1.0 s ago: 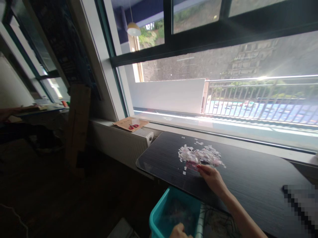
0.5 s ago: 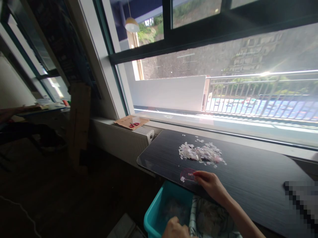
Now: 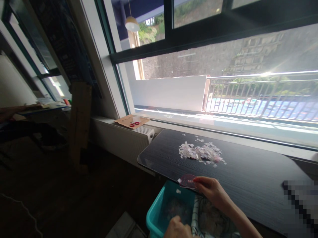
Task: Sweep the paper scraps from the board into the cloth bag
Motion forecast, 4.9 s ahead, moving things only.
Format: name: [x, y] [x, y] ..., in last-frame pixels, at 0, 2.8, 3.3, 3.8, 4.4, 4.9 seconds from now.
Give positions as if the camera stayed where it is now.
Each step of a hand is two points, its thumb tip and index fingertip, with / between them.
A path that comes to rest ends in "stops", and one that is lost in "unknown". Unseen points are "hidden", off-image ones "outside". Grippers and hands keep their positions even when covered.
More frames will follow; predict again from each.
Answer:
pink transparent plastic scraper: [187, 180] [222, 164] [219, 173] [227, 177] [227, 192] [228, 189]
right hand: [196, 182]/[192, 181] [230, 168]/[225, 167] [227, 172]/[221, 171] [238, 182]/[232, 180] [237, 193]/[231, 192] [239, 193]/[233, 192]

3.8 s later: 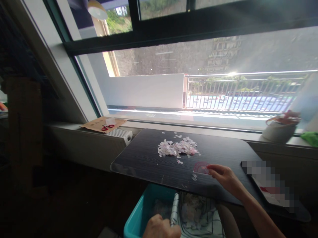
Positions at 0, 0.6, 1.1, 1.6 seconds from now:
pink transparent plastic scraper: [201, 168] [201, 182] [202, 179] [200, 184]
right hand: [209, 171]/[206, 170] [209, 181]/[205, 182] [210, 181]/[207, 181] [208, 182]/[205, 183]

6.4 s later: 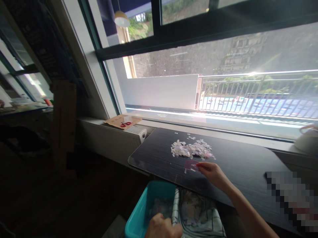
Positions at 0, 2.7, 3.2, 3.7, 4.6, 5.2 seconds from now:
pink transparent plastic scraper: [192, 166] [198, 157] [196, 163] [198, 172] [202, 180] [203, 182]
teal plastic bin: [152, 208] [148, 202] hidden hidden [151, 202] [155, 205]
white striped cloth bag: [197, 214] [191, 210] hidden hidden [194, 214] [200, 217]
left hand: [178, 237]/outside [175, 237]/[167, 230] unknown
right hand: [197, 167]/[194, 167] [204, 161]/[201, 161] [203, 166]/[200, 167] [204, 171]/[201, 173] [211, 185]/[208, 186] [213, 185]/[210, 184]

